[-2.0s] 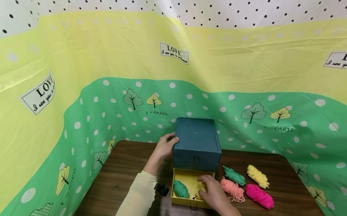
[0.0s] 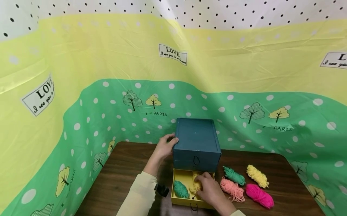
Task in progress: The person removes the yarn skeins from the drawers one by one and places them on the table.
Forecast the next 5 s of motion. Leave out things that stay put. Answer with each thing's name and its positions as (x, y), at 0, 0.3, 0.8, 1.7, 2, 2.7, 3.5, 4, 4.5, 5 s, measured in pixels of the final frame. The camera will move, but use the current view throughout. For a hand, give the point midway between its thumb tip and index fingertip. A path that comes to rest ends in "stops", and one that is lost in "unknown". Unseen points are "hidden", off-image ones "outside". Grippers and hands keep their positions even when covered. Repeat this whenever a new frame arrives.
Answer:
yellow yarn skein: (196, 186) (196, 183) (193, 184) (191, 182) (191, 182) (194, 183) (204, 183) (216, 183) (229, 191) (233, 200)
right hand: (201, 189) (199, 189) (203, 190) (201, 188) (197, 186) (200, 187) (212, 186) (225, 186) (238, 194) (243, 202)

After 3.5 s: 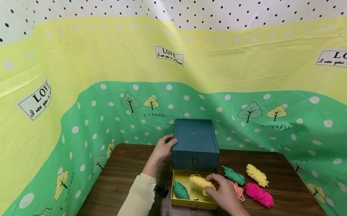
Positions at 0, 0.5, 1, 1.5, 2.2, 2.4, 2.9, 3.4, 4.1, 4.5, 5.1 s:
yellow yarn skein: (202, 183) (214, 183) (228, 190) (231, 199) (231, 201) (230, 201) (230, 201) stops
right hand: (211, 186) (224, 186) (238, 193) (242, 202) (241, 203) (241, 204) (243, 204) (239, 195) (223, 189) (209, 191) (193, 191)

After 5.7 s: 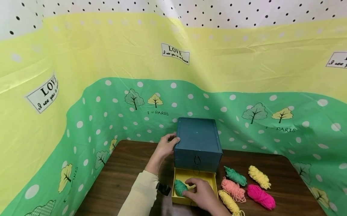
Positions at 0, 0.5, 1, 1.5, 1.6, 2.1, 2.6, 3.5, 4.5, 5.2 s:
green yarn skein: (181, 188) (181, 188) (181, 188) (184, 189) (184, 188) (190, 187) (200, 186) (220, 188) (245, 199) (256, 209)
right hand: (188, 190) (185, 189) (185, 191) (189, 190) (190, 189) (197, 188) (207, 186) (226, 188) (251, 198) (263, 210)

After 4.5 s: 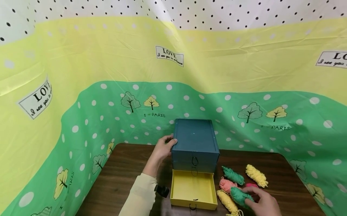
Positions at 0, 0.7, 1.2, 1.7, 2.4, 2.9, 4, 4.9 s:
green yarn skein: (241, 197) (252, 207) stops
right hand: (248, 197) (261, 208) (258, 207) (260, 203) (244, 199) (228, 203) (204, 215) (198, 214)

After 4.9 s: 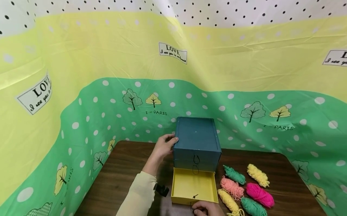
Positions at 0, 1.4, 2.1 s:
yellow drawer with black loop handle: (194, 187) (195, 179) (195, 174)
right hand: (199, 213) (197, 192) (198, 182)

